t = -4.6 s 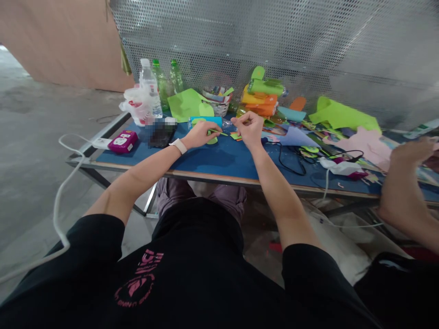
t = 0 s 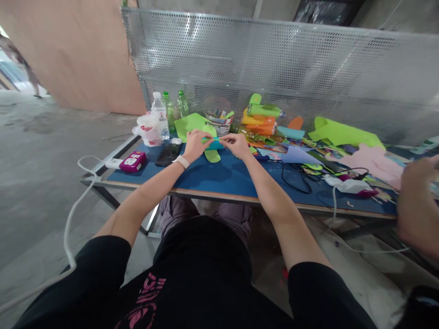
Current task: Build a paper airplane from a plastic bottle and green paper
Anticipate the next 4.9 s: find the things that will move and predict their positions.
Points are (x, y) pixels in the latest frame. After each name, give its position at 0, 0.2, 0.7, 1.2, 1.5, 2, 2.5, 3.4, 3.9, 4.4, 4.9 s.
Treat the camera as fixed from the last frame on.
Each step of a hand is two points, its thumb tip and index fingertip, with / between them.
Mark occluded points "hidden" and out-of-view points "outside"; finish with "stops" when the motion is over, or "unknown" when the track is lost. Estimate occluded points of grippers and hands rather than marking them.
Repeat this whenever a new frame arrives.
left hand: (211, 141)/(212, 140) (210, 140)/(212, 140) (210, 141)/(212, 141) (208, 139)/(210, 139) (208, 140)/(209, 139) (208, 140)/(209, 140) (209, 141)/(210, 141) (211, 144)/(214, 143) (211, 144)/(213, 143) (211, 144)/(214, 143) (203, 147)/(208, 138)

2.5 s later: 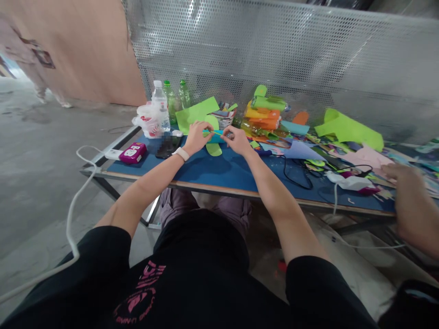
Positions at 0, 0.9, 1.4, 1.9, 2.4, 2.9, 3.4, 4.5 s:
blue-wrapped plastic bottle with green paper wings: (216, 138) (216, 138) (216, 138) (216, 138) (216, 138) (216, 136) (213, 138) (213, 114)
left hand: (211, 134)/(211, 134) (212, 138)/(215, 137) (212, 137)/(215, 137) (212, 138)/(216, 137) (205, 141)/(210, 131) (202, 136)/(206, 130) (201, 131)/(201, 122) (199, 116)/(193, 115)

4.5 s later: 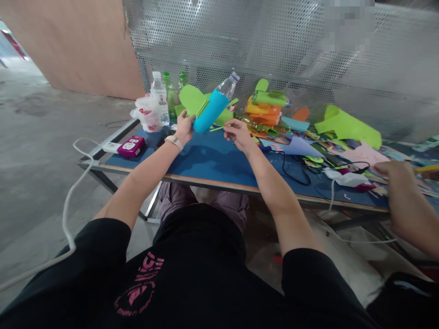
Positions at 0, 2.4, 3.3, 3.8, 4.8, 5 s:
blue-wrapped plastic bottle with green paper wings: (213, 108) (216, 117) (213, 124) (212, 122) (211, 126) (212, 120)
left hand: (199, 110)/(193, 109) (199, 117)/(192, 112) (205, 121)/(200, 113) (202, 119)/(194, 111) stops

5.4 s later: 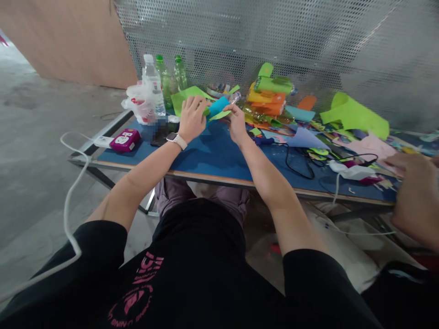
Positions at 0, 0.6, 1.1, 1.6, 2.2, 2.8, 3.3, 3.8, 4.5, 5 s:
blue-wrapped plastic bottle with green paper wings: (217, 107) (221, 98) (217, 98) (216, 99) (222, 102) (220, 103) (220, 105) stops
dark blue hot glue gun: (261, 141) (261, 141) (261, 141) (261, 141) (261, 141) (261, 141) (261, 141) (261, 141) (257, 141) (254, 132)
left hand: (207, 115)/(210, 107) (211, 117)/(214, 116) (202, 121)/(210, 117) (208, 117)/(208, 119) (211, 117)/(208, 125) (200, 111)/(199, 113) (193, 104)/(193, 111) (207, 116)/(201, 113) (210, 117)/(200, 122) (210, 120)/(203, 121)
right hand: (225, 103)/(224, 112) (219, 104)/(221, 109) (212, 109)/(216, 102) (204, 119)/(211, 112) (209, 123)/(219, 113) (207, 125)/(219, 115) (209, 129)/(219, 117) (209, 134)/(216, 121) (261, 146)/(256, 137) (252, 136)/(255, 125)

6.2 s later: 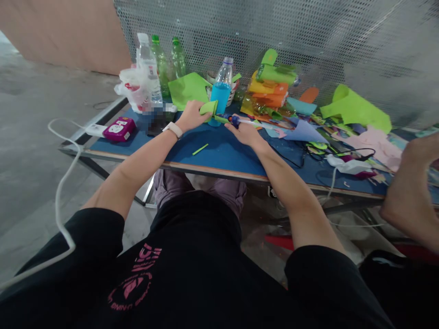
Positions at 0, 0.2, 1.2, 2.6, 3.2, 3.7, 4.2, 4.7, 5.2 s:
dark blue hot glue gun: (234, 121) (233, 121) (236, 118) (238, 115) (240, 114) (239, 115) (238, 117) (236, 118) (235, 119)
right hand: (223, 123)/(226, 126) (222, 123)/(225, 125) (223, 118)/(228, 122) (226, 113)/(230, 120) (226, 111)/(230, 120) (225, 112)/(232, 123) (225, 115)/(233, 126) (223, 118)/(232, 127) (222, 121)/(234, 128)

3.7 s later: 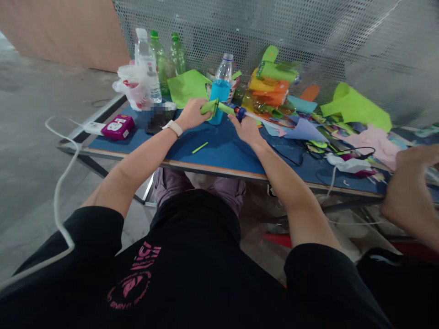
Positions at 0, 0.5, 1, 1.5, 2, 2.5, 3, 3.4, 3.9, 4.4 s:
dark blue hot glue gun: (239, 112) (239, 114) (237, 116) (236, 117) (238, 115) (241, 111) (241, 111) (241, 111) (250, 110) (259, 128)
left hand: (210, 114)/(204, 114) (210, 114)/(204, 114) (211, 114)/(204, 113) (210, 114)/(204, 113) (209, 109)/(203, 113) (209, 110)/(212, 105) (211, 109)/(212, 105) (207, 111)/(213, 104) (210, 112)/(210, 104) (209, 111)/(209, 102)
right hand: (225, 110)/(232, 121) (225, 112)/(233, 124) (223, 116)/(232, 125) (222, 118)/(234, 127) (223, 114)/(235, 123) (224, 109)/(235, 120) (224, 107)/(236, 120) (225, 107)/(236, 120) (231, 112)/(236, 114) (253, 128)/(261, 125)

